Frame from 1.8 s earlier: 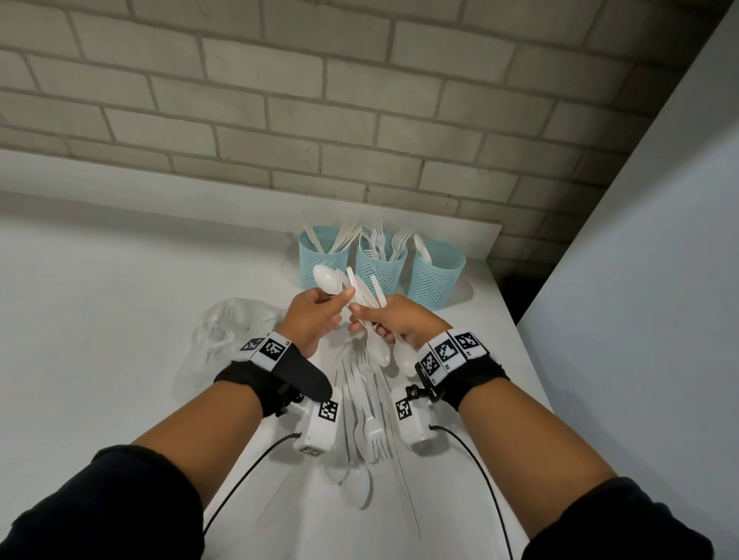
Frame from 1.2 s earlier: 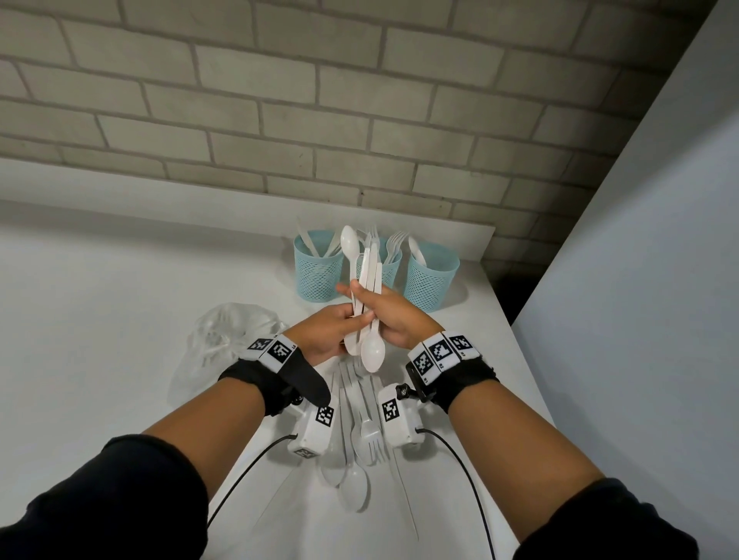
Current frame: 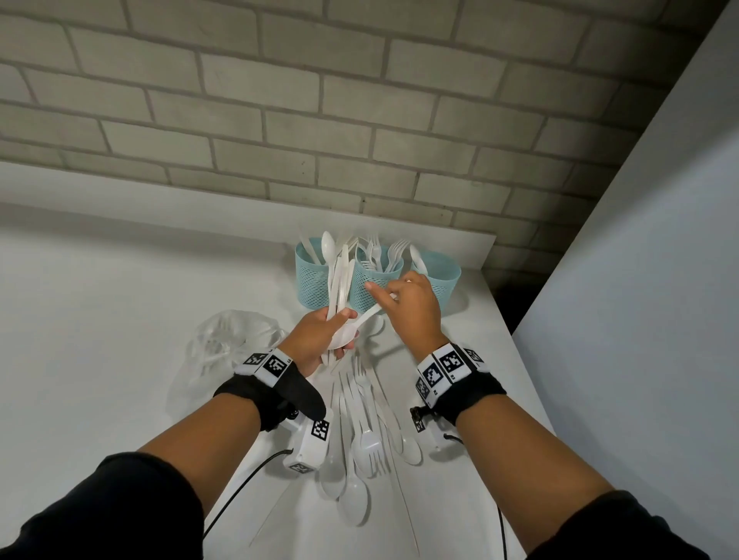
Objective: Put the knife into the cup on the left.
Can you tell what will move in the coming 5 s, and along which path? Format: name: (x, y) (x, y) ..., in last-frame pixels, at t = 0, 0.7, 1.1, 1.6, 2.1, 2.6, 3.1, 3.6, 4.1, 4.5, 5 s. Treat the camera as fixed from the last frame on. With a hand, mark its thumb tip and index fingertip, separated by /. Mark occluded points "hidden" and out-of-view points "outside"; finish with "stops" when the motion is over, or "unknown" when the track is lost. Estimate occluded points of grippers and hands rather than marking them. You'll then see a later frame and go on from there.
small bunch of white plastic cutlery: (339, 294) (344, 302) (364, 307) (351, 315) (344, 312) (348, 294) (353, 299) (347, 304) (354, 301) (346, 290) (350, 295)
pair of white plastic spoons: (360, 320) (383, 253) (386, 253) (443, 257) (452, 246) (466, 229) hidden hidden hidden hidden hidden
left hand: (349, 309)/(355, 315) (348, 320)/(355, 325) (365, 318)/(360, 333) (355, 313)/(374, 322) (350, 308)/(370, 312) (353, 291)/(373, 297) (359, 306)/(378, 304) (352, 304)/(364, 303) (354, 303)/(363, 304) (348, 285)/(366, 294) (355, 298)/(367, 291)
right hand: (368, 282)/(383, 305) (375, 274)/(381, 279) (372, 270)/(369, 277) (428, 250)/(419, 256) (435, 249)/(428, 249) (447, 243)/(444, 233) (409, 219)/(409, 201) (376, 263)/(383, 265) (400, 245)/(399, 253) (451, 248)/(449, 238) (397, 233)/(394, 220)

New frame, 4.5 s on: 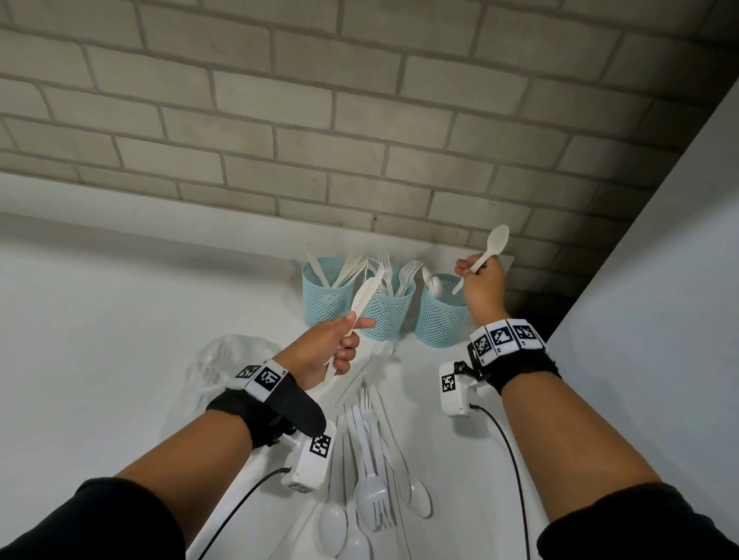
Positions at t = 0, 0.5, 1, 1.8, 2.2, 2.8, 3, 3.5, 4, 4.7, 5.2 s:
small bunch of white plastic cutlery: (353, 318) (357, 323) (317, 320) (337, 316) (348, 239) hidden hidden hidden hidden hidden hidden
large bunch of white plastic cutlery: (359, 476) (359, 476) (359, 476) (359, 476) (359, 476) (359, 476) (359, 476) (356, 453) (360, 444) (365, 407) (346, 377)
left hand: (355, 313)/(375, 322) (362, 326)/(375, 319) (329, 313)/(338, 313) (324, 312)/(339, 303) (321, 393)/(326, 396) (313, 532)/(286, 511) (312, 525)/(292, 512) (346, 451)/(332, 466) (369, 460)/(349, 453) (350, 428)/(343, 442) (343, 372)/(347, 381)
right hand: (467, 272)/(464, 263) (409, 258)/(406, 243) (376, 311)/(374, 310) (332, 316)/(326, 312) (337, 246)/(338, 240) (340, 294)/(334, 290) (375, 414)/(397, 410) (358, 453)/(382, 458) (363, 437)/(379, 437) (393, 393)/(389, 391) (369, 362)/(363, 358)

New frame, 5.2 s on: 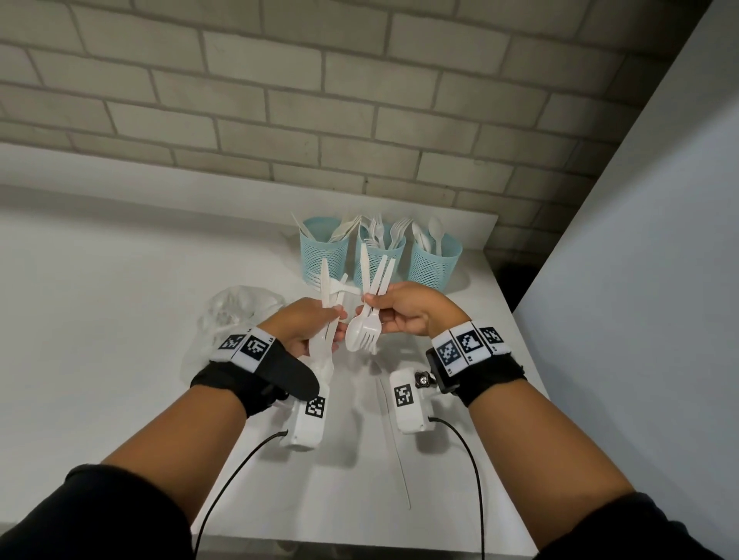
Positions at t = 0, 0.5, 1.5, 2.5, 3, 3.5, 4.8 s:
large bunch of white plastic cutlery: (344, 320) (340, 315) (346, 317) (344, 314) (349, 305) (351, 301) (336, 272)
left hand: (342, 311)/(346, 319) (356, 324)/(361, 323) (363, 334)/(362, 338) (363, 323)/(365, 334) (368, 305)/(376, 316) (380, 310)/(382, 319) (340, 258)/(348, 268)
right hand: (365, 302)/(360, 300) (349, 307)/(353, 308) (380, 288)/(383, 272) (392, 258)/(383, 259) (375, 283)/(372, 298) (369, 305)/(376, 332) (376, 221)/(390, 203)

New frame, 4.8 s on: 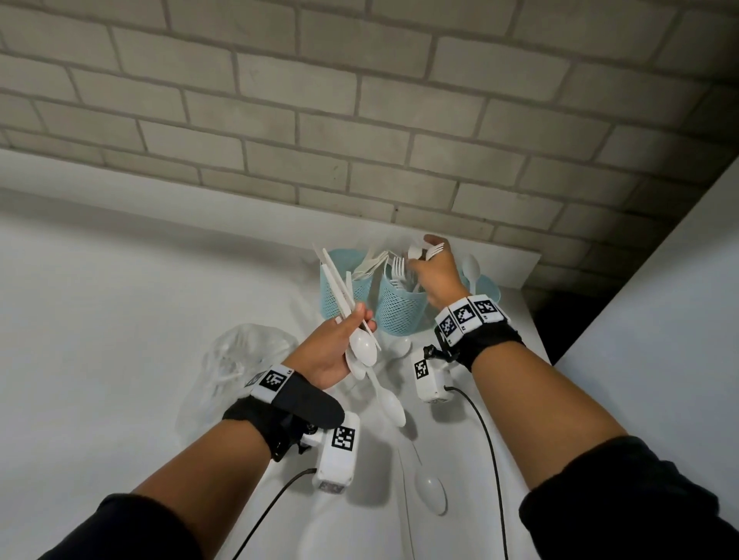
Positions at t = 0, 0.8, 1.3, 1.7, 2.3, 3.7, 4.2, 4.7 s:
large bunch of white plastic cutlery: (356, 323) (359, 327) (354, 324) (342, 310) (357, 323) (346, 311) (341, 304) (363, 331)
bunch of white plastic spoons: hidden hidden hidden hidden (430, 318) (438, 332) (400, 357) (441, 322)
left hand: (362, 304)/(370, 317) (370, 314)/(387, 323) (360, 306)/(379, 310) (352, 294)/(367, 284) (374, 311)/(383, 298) (351, 296)/(371, 297) (346, 291)/(366, 293) (376, 323)/(391, 325)
right hand: (405, 260)/(422, 240) (378, 250)/(374, 227) (410, 251)/(402, 239) (379, 354)/(389, 372) (440, 301)/(431, 303) (431, 310)/(434, 319) (363, 347)/(371, 352) (439, 308)/(437, 302)

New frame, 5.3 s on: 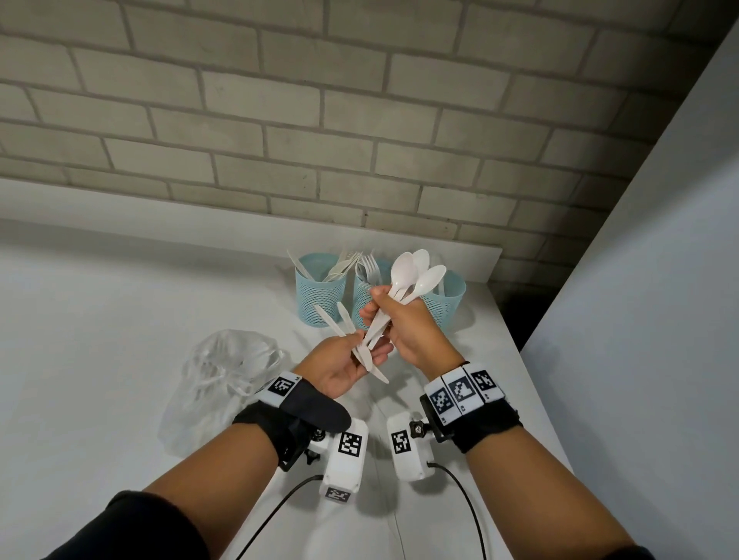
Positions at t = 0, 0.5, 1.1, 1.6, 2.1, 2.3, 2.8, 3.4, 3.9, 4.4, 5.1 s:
large bunch of white plastic cutlery: (352, 342) (360, 317) (353, 315) (355, 329) (352, 342) (364, 322) (333, 280) (330, 248) hidden hidden hidden
white plastic spoon: (399, 449) (399, 449) (399, 449) (399, 449) (399, 449) (399, 449) (399, 449) (399, 449) (399, 449) (399, 448) (369, 428)
white plastic spoon: (366, 342) (366, 342) (366, 342) (366, 342) (366, 342) (366, 342) (366, 342) (358, 344) (354, 345) (357, 385) (344, 439)
bunch of white plastic spoons: (398, 294) (479, 237) (450, 259) hidden hidden hidden hidden hidden hidden hidden hidden
left hand: (364, 331)/(384, 330) (372, 316)/(386, 314) (358, 301)/(375, 297) (360, 316)/(381, 316) (343, 289)/(389, 324) (349, 331)/(357, 334) (321, 309)/(317, 309) (349, 380)/(334, 360) (341, 373)/(326, 371) (320, 383)/(338, 383) (340, 433)/(354, 436)
right hand: (376, 287)/(373, 292) (463, 216)/(461, 226) (426, 253)/(458, 233) (422, 260)/(445, 247) (344, 293)/(371, 309) (372, 287)/(397, 308) (347, 293)/(339, 300) (320, 249)/(321, 244) (341, 243)/(328, 238) (379, 414)/(394, 412) (369, 460)/(391, 457)

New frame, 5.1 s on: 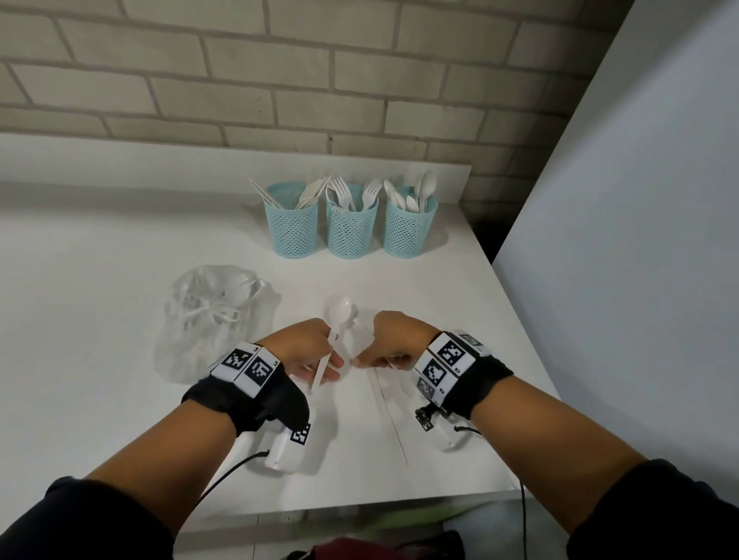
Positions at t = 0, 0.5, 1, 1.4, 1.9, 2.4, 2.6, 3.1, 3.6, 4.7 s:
white plastic knife: (388, 416) (387, 370) (343, 314) (332, 319) (319, 300) (328, 270) (334, 268) (336, 256) (327, 249) (312, 201)
white plastic spoon: (356, 339) (355, 321) (359, 297) (355, 276) (377, 240) (354, 230) (362, 222) (452, 119) (438, 155) hidden
white plastic spoon: (331, 333) (328, 337) (337, 284) (332, 265) (321, 260) (334, 244) (344, 235) (428, 142) (421, 162) hidden
left hand: (329, 347)/(342, 346) (344, 344)/(346, 343) (345, 292)/(362, 298) (341, 284)/(350, 284) (322, 282)/(330, 273) (332, 261)/(341, 272) (339, 258)/(349, 266) (341, 241)/(348, 229) (313, 219)/(302, 212) (286, 213)/(282, 212)
right hand: (358, 366)/(378, 360) (366, 345)/(370, 343) (347, 278)/(347, 281) (348, 259)/(351, 241) (389, 233)/(388, 255) (335, 246)/(342, 255) (345, 238)/(341, 242) (433, 128)/(427, 127) (410, 167)/(423, 154) (332, 169)/(330, 163)

